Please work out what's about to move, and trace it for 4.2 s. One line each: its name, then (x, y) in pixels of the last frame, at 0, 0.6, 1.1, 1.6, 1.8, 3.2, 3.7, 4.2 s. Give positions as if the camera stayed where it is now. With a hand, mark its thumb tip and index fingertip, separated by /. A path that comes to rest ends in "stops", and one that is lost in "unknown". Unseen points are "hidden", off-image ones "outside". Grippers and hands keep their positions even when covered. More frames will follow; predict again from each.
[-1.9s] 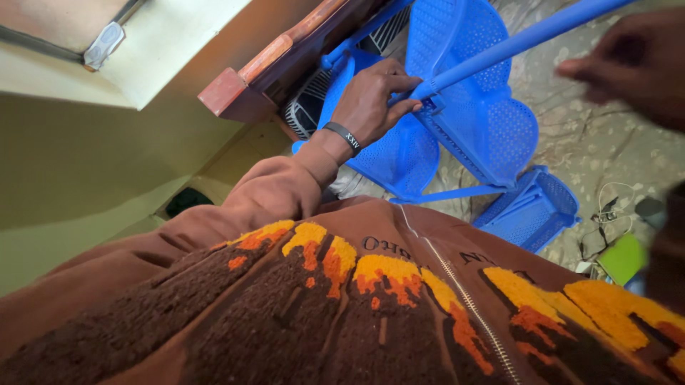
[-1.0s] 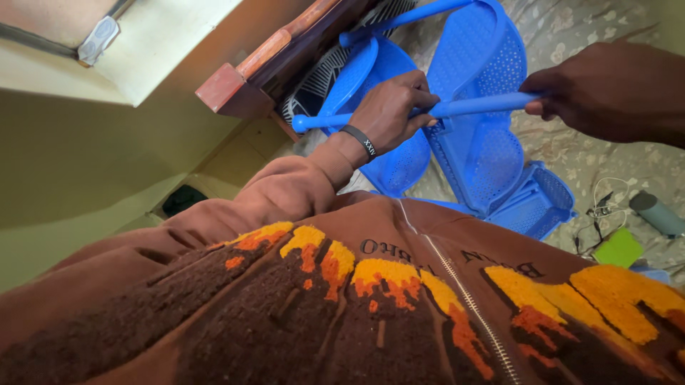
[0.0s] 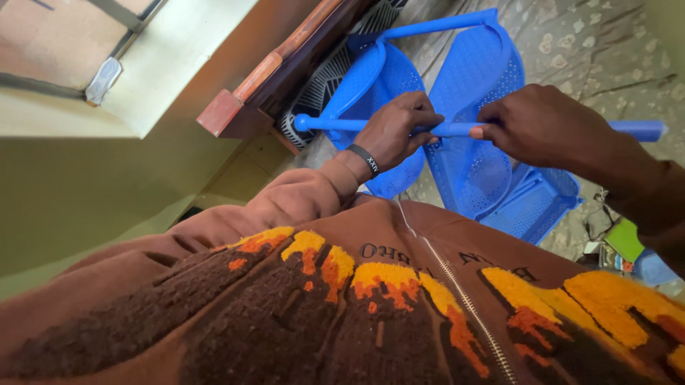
blue plastic tiered rack: (439, 123) (437, 133) (439, 129) (437, 120) (446, 120) (448, 112) (446, 93) (438, 88)
blue plastic pole: (551, 130) (555, 135) (553, 144) (564, 109) (573, 70) (515, 57) (508, 54) (499, 65)
left hand: (432, 142)/(440, 122) (437, 145)/(443, 127) (440, 148)/(444, 128) (455, 133)/(453, 114) (470, 125)/(461, 104) (459, 110)/(439, 133) (468, 111)/(449, 130) (470, 113)/(445, 134)
right hand: (470, 134)/(488, 136) (475, 143)/(486, 135) (471, 136)/(478, 132) (545, 100)/(530, 125) (585, 66)/(572, 60) unknown

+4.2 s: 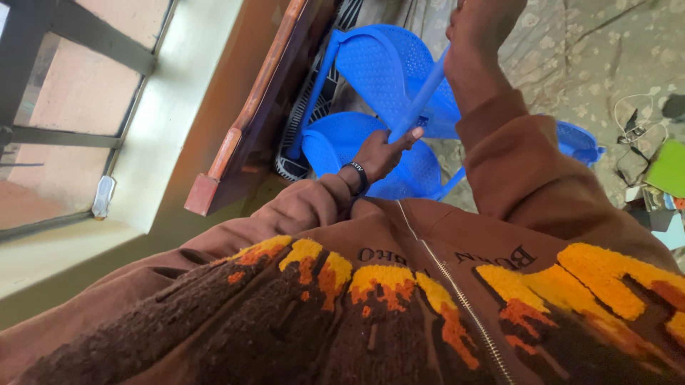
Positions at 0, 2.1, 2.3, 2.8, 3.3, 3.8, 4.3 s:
blue plastic pole: (433, 80) (436, 72) (440, 76) (436, 71) (447, 58) (423, 53) (418, 65)
left hand: (420, 132)/(407, 154) (409, 158)/(405, 176) (409, 157)/(404, 173) (397, 150)/(394, 160) (396, 147)/(392, 156) (396, 134)/(418, 140) (396, 151)/(418, 154)

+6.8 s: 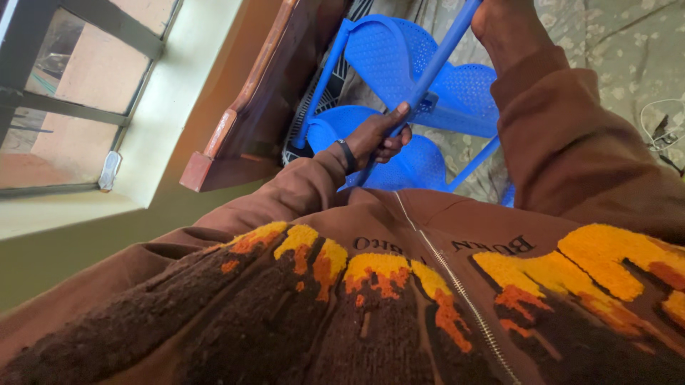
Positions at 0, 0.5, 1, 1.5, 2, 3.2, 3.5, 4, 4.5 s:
blue plastic tiered rack: (398, 107) (396, 106) (395, 105) (405, 113) (415, 120) (407, 88) stops
blue plastic pole: (445, 51) (446, 53) (443, 46) (386, 32) (399, 47) (324, 91) stops
left hand: (402, 102)/(402, 140) (409, 104)/(404, 144) (405, 96)/(405, 141) (369, 77)/(376, 117) (363, 103)/(355, 89) (387, 179)/(376, 186) (485, 175)/(479, 183) (599, 148)/(609, 165) (601, 137)/(601, 155)

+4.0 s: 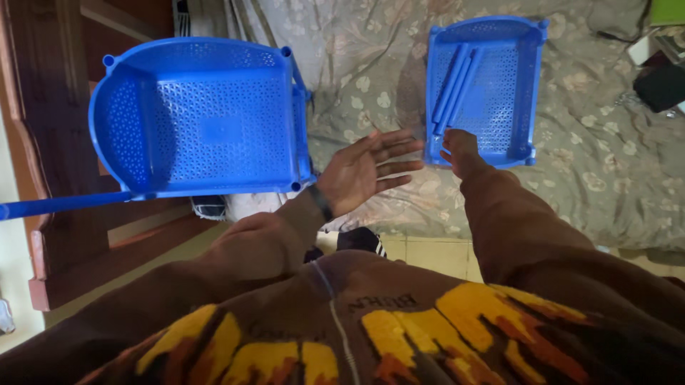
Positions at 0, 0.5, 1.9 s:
blue plastic pole: (449, 86) (449, 86) (385, 122)
left hand: (373, 130)/(410, 133) (370, 116)/(401, 122) (302, 204)/(310, 212)
right hand: (445, 130)/(445, 130) (443, 120)/(444, 127) (381, 90)/(363, 114)

